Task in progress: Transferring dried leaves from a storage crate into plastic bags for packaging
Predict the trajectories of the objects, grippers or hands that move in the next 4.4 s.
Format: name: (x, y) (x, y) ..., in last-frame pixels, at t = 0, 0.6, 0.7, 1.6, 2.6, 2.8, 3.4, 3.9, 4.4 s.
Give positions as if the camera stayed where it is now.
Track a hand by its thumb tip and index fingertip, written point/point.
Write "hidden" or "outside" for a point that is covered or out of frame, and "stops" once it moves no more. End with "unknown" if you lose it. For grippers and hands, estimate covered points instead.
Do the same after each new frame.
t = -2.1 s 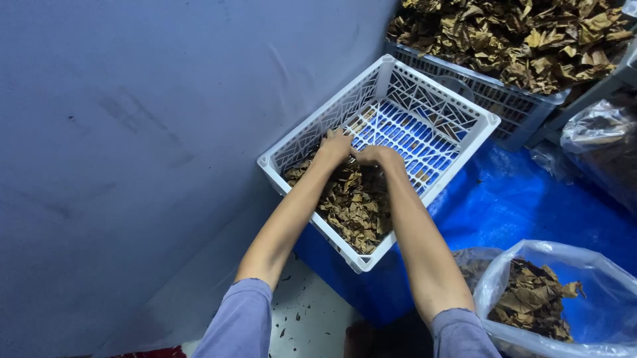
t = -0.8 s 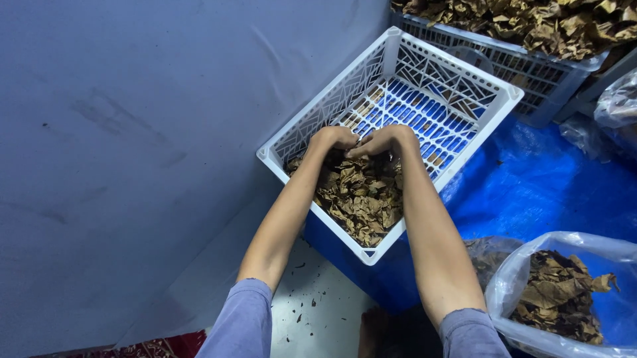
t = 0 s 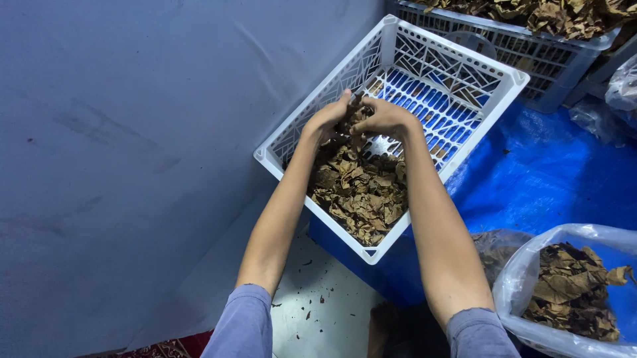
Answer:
handful of dried brown leaves: (352, 116) (349, 105) (347, 107) (369, 92) (383, 100) (389, 108) (604, 297) outside outside
left hand: (359, 95)/(355, 112) (341, 76)/(358, 80) (341, 82)/(357, 86) (358, 69)/(366, 61) (353, 84)/(365, 70) (367, 84)/(379, 73) (630, 274)/outside outside/(618, 262) outside
right hand: (351, 137)/(353, 118) (339, 87)/(337, 83) (341, 88)/(338, 89) (381, 70)/(372, 77) (412, 60)/(410, 38) (429, 70)/(430, 47) (626, 283)/(621, 251) outside outside

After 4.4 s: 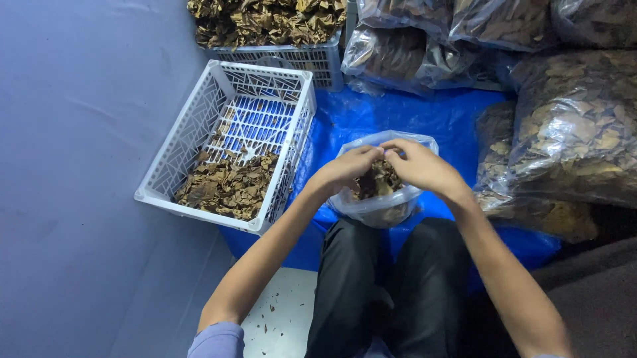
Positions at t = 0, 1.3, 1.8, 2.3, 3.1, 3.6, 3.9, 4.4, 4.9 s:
open clear plastic bag of leaves: (383, 181) (391, 178) (390, 178) (393, 171) (394, 176) (396, 184) stops
left hand: (389, 145)/(380, 151) (343, 168)/(340, 173) (338, 170)/(335, 170) (336, 172)/(334, 175) (335, 176)/(337, 175) (325, 155)/(318, 166) (236, 145)/(243, 148) (217, 146)/(221, 139) (214, 148)/(215, 147)
right hand: (388, 153)/(380, 147) (345, 189)/(348, 187) (368, 199)/(362, 196) (351, 186)/(356, 183) (358, 195)/(362, 194) (369, 178)/(358, 178) (259, 159)/(243, 147) (239, 166)/(236, 161) (231, 157)/(234, 154)

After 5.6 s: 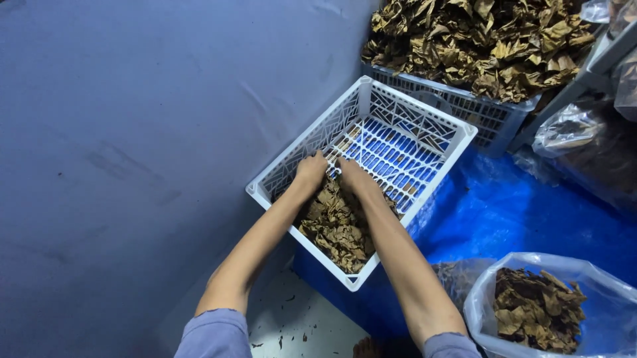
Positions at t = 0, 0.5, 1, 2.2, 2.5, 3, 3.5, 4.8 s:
left hand: (315, 165)/(318, 162) (314, 166)/(316, 165) (316, 163)/(317, 163) (329, 174)/(325, 176) (328, 177)/(325, 179) (338, 172)/(330, 184) (333, 167)/(339, 178) (340, 156)/(341, 166)
right hand: (339, 184)/(338, 172) (366, 176)/(367, 171) (359, 182)/(359, 182) (340, 185)/(342, 184) (344, 187)/(343, 184) (341, 178)/(355, 187) (327, 168)/(339, 177) (340, 160)/(340, 161)

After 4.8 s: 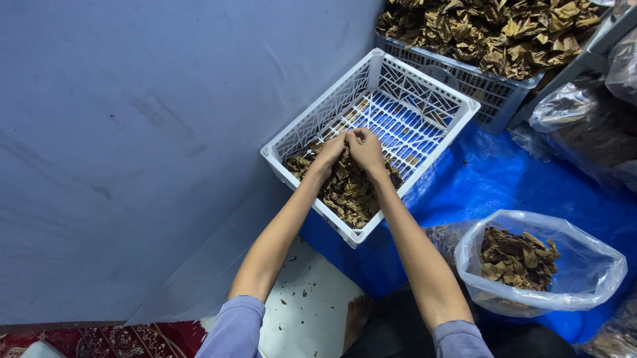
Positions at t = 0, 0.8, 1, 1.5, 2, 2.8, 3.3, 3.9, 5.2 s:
handful of dried brown leaves: (346, 157) (345, 165) (344, 166) (344, 164) (348, 148) (357, 158) (355, 138) (371, 138) (559, 235)
left hand: (349, 128)/(349, 139) (351, 151)/(345, 157) (350, 152)/(342, 159) (344, 145)/(348, 156) (344, 128)/(353, 136) (351, 138)/(360, 143) (337, 117)/(351, 117) (356, 118)/(365, 114) (571, 202)/(581, 198)
right hand: (349, 132)/(348, 134) (344, 156)/(351, 161) (341, 155)/(350, 157) (341, 154)/(342, 155) (340, 131)/(340, 129) (393, 111)/(365, 127) (382, 121)/(362, 125) (392, 120)/(377, 116) (586, 230)/(582, 212)

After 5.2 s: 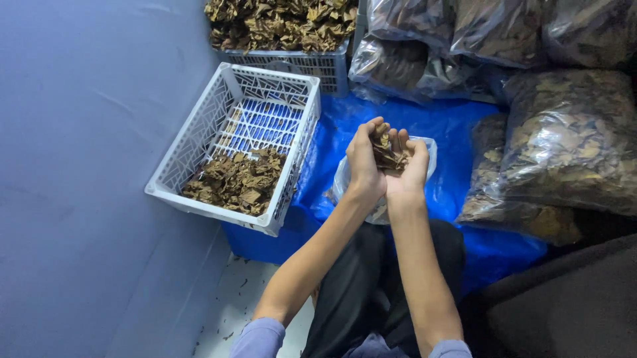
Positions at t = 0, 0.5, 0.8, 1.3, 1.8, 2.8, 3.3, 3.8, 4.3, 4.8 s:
handful of dried brown leaves: (388, 154) (390, 158) (382, 170) hidden hidden hidden hidden hidden hidden hidden
handful of dried brown leaves: hidden hidden hidden hidden hidden (233, 184) (222, 177) (211, 163) (242, 145) (372, 149)
left hand: (372, 126)/(381, 120) (374, 131)/(387, 122) (380, 135)/(388, 131) (348, 165)/(335, 161) (333, 154)/(329, 153) (214, 179)/(222, 173) (200, 168)/(208, 162) (180, 166)/(201, 146) (213, 139)/(228, 124) (348, 128)/(370, 124)
right hand: (409, 142)/(404, 131) (413, 142)/(411, 132) (410, 142)/(410, 133) (376, 169)/(371, 171) (375, 178)/(360, 161) (236, 198)/(238, 180) (221, 168)/(228, 163) (205, 146)/(212, 145) (253, 126)/(258, 124) (401, 126)/(402, 122)

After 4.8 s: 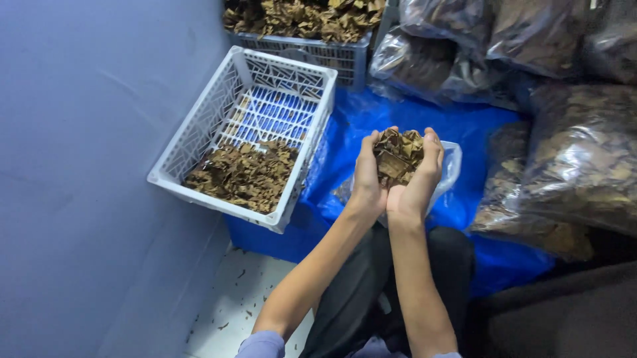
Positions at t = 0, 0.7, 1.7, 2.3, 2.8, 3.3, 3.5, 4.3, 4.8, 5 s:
handful of dried brown leaves: (398, 156) (400, 176) hidden hidden hidden hidden hidden hidden hidden hidden
left hand: (373, 132)/(395, 129) (390, 138)/(400, 133) (227, 159)/(219, 151) (248, 161)/(243, 147) (246, 158)/(241, 142) (231, 160)/(233, 164) (237, 158)/(238, 164) (242, 164)/(244, 169) (233, 160)/(226, 158) (235, 163)/(232, 164)
right hand: (432, 135)/(431, 130) (424, 141)/(421, 137) (274, 172)/(270, 163) (265, 165)/(254, 152) (257, 146)/(269, 128) (245, 154)/(264, 162) (238, 153)/(258, 162) (251, 165)/(251, 162) (233, 159)/(245, 165) (233, 161)/(244, 159)

